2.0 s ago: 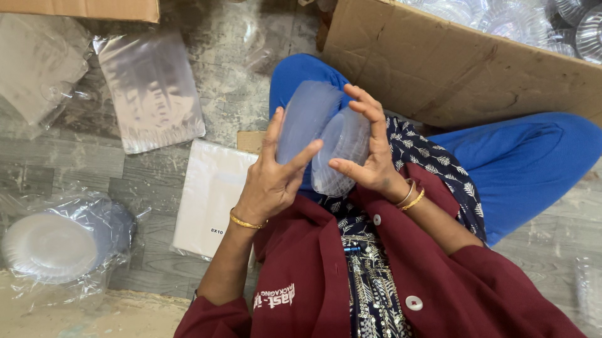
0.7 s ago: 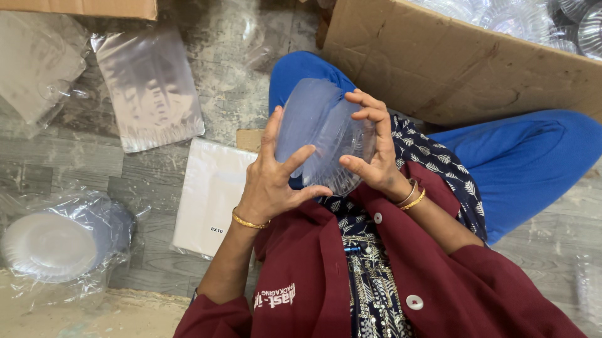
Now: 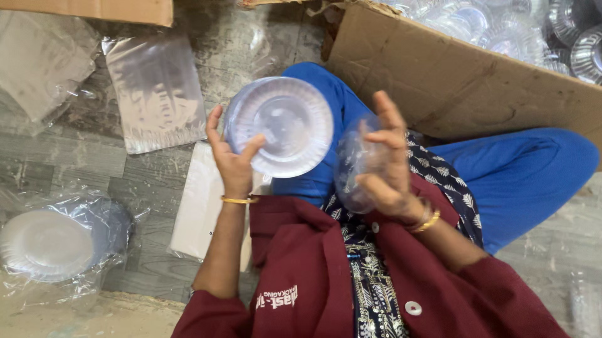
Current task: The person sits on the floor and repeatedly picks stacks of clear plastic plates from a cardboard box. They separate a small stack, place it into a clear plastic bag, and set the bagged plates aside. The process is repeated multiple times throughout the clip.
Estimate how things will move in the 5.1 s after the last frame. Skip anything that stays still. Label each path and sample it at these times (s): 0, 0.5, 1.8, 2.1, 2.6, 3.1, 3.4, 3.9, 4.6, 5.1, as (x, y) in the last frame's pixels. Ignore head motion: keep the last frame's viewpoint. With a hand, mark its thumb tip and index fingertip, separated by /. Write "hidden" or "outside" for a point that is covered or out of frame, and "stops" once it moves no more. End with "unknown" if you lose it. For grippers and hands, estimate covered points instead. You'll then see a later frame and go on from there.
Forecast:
stack of clear plastic plates: (279, 127) (321, 146) (331, 135) (329, 134) (322, 120) stops
clear plastic bag: (262, 47) (262, 47) (262, 47) (262, 47) (230, 9) outside outside outside outside outside
left hand: (262, 138)/(216, 105) (294, 151)/(274, 111) (255, 85)/(248, 66) (269, 85)/(253, 68) (219, 33)/(215, 43) outside outside outside unknown
right hand: (365, 179)/(368, 136) (432, 9)/outside (349, 130)/(366, 98) (370, 122)/(392, 90) (392, 81)/(417, 37) outside outside outside outside outside

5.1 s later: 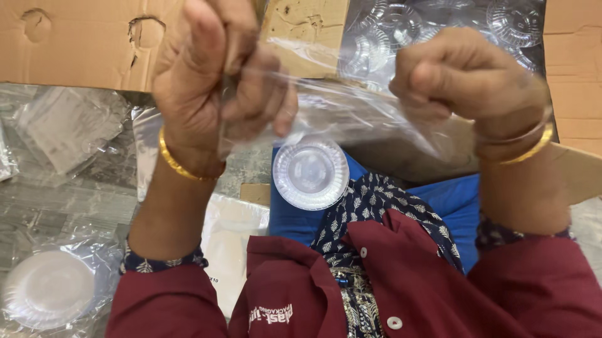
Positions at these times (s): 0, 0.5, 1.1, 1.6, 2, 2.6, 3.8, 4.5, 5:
stack of clear plastic plates: (310, 172) (310, 172) (310, 172) (307, 160) (306, 159) (307, 156) (309, 161) (303, 162) (301, 183)
clear plastic bag: (329, 108) (328, 151) (324, 238) (319, 233) (319, 236) (323, 218) (318, 232) (322, 220) (320, 244)
left hand: (189, 15)/(224, 77) (239, 58)/(258, 63) (282, 190)/(275, 190) (271, 179)/(258, 161) (272, 207)/(273, 208) (277, 166)/(254, 143) (273, 188)/(268, 184) (290, 173)/(276, 155) (283, 203)/(283, 185)
right hand: (436, 66)/(445, 96) (507, 117)/(498, 120) (343, 185)/(348, 188) (354, 176)/(348, 158) (343, 192)/(344, 185) (347, 167)/(348, 157) (353, 186)/(357, 185) (345, 170)/(338, 159) (344, 182)/(343, 174)

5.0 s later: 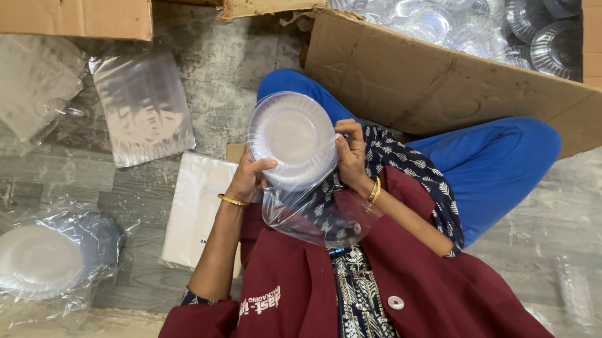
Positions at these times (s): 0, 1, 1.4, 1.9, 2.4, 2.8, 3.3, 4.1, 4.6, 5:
stack of clear plastic plates: (292, 139) (285, 167) (291, 172) (300, 187) (318, 193) (343, 197) (356, 199) (315, 143) (300, 150) (313, 160)
clear plastic bag: (315, 202) (302, 216) (309, 208) (322, 204) (329, 199) (347, 206) (371, 211) (318, 139) (313, 145) (323, 159)
left hand: (274, 161)/(273, 142) (265, 175)/(271, 158) (247, 149)/(255, 120) (281, 169)/(294, 145) (299, 179)/(317, 153) (311, 186)/(320, 164) (328, 211)/(340, 170) (244, 159)/(240, 161) (255, 162)/(262, 162) (303, 167)/(294, 129)
right hand: (339, 136)/(338, 127) (329, 167)/(332, 162) (333, 176)/(334, 173) (349, 189)/(350, 184) (336, 175)/(341, 167) (341, 178)/(332, 178) (333, 172)/(327, 169) (410, 92)/(417, 97) (303, 163)/(305, 101) (330, 165)/(341, 128)

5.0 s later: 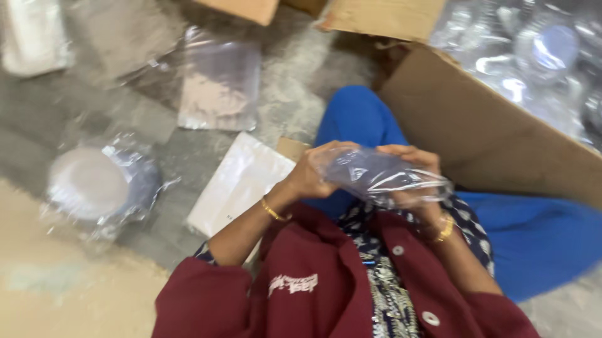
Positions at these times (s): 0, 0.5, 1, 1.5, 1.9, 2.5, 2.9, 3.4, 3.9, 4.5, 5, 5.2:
stack of clear plastic plates: (372, 174) (60, 127) (142, 110) (156, 133) (180, 84) hidden hidden hidden hidden hidden hidden hidden
clear plastic bag: (381, 177) (44, 128) (133, 104) (154, 123) (181, 80) hidden hidden hidden hidden hidden hidden hidden
stack of clear plastic plates: hidden hidden hidden hidden hidden (437, 114) (437, 114) (439, 120) (456, 118) outside outside (597, 270)
left hand: (353, 179)/(358, 142) (45, 145)/(2, 132) (133, 104)/(116, 76) (150, 95)/(143, 88) (247, 40)/(245, 10) (418, 60)/(426, 61) (424, 87)/(457, 80) (421, 125)/(447, 107) (431, 126)/(465, 104) (580, 167)/outside (568, 266)/outside (565, 254)/outside
right hand: (383, 184)/(405, 153) (401, 151)/(406, 140) (421, 151)/(421, 144) (427, 166)/(426, 157) (586, 116)/(597, 116) (462, 129)/(478, 97) (452, 125)/(475, 105) (443, 138)/(462, 107) (459, 137)/(478, 107) outside (588, 288)/outside (561, 284)/outside

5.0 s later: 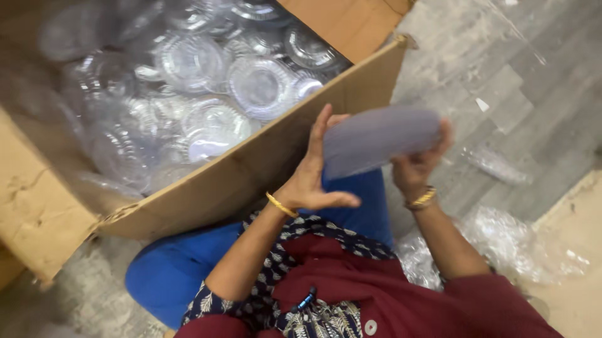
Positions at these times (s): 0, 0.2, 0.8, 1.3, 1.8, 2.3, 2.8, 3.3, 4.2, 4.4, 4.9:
stack of clear plastic plates: (381, 141) (370, 153) (375, 162) (365, 171) (362, 173) (363, 171) (362, 171) (360, 172) (354, 171) stops
left hand: (350, 192)/(329, 120) (348, 172)/(338, 130) (372, 216)/(370, 154) (354, 214)/(348, 132) (347, 214)/(336, 133) (337, 199)/(348, 151) (345, 209)/(340, 144) (339, 208)/(337, 150) (349, 226)/(334, 170) (350, 226)/(336, 170) (346, 215)/(347, 174)
right hand: (388, 151)/(428, 122) (377, 172)/(416, 134) (386, 172)/(393, 123) (356, 187)/(374, 129) (362, 186)/(378, 132) (363, 186)/(374, 137) (359, 183)/(371, 142) (364, 183)/(379, 134) (351, 187)/(368, 134) (354, 188)/(370, 135) (347, 182)/(367, 133)

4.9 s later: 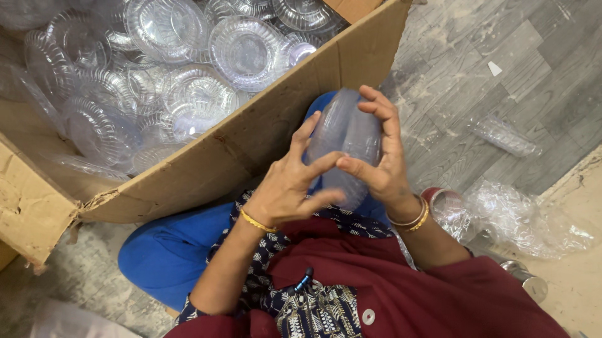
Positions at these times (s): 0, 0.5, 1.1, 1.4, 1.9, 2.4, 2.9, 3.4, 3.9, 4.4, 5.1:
stack of clear plastic plates: (345, 147) (342, 148) (345, 148) (345, 148) (340, 149) (340, 150) (340, 150) (341, 151) (344, 147) (311, 146) (312, 169)
left hand: (340, 196)/(341, 153) (346, 209)/(333, 151) (344, 207)/(330, 152) (331, 187)/(340, 149) (349, 215)/(338, 155) (347, 216)/(336, 154) (343, 205)/(339, 154) (340, 204)/(350, 167) (348, 204)/(361, 168) (290, 169)/(279, 147) (285, 186)/(275, 166)
right hand: (341, 162)/(363, 107) (342, 175)/(366, 107) (359, 167)/(371, 122) (355, 166)/(368, 122) (343, 177)/(370, 117) (349, 177)/(373, 122) (355, 170)/(376, 120) (351, 167)/(377, 122) (374, 169)/(376, 123) (337, 67)/(335, 47) (314, 59)/(294, 41)

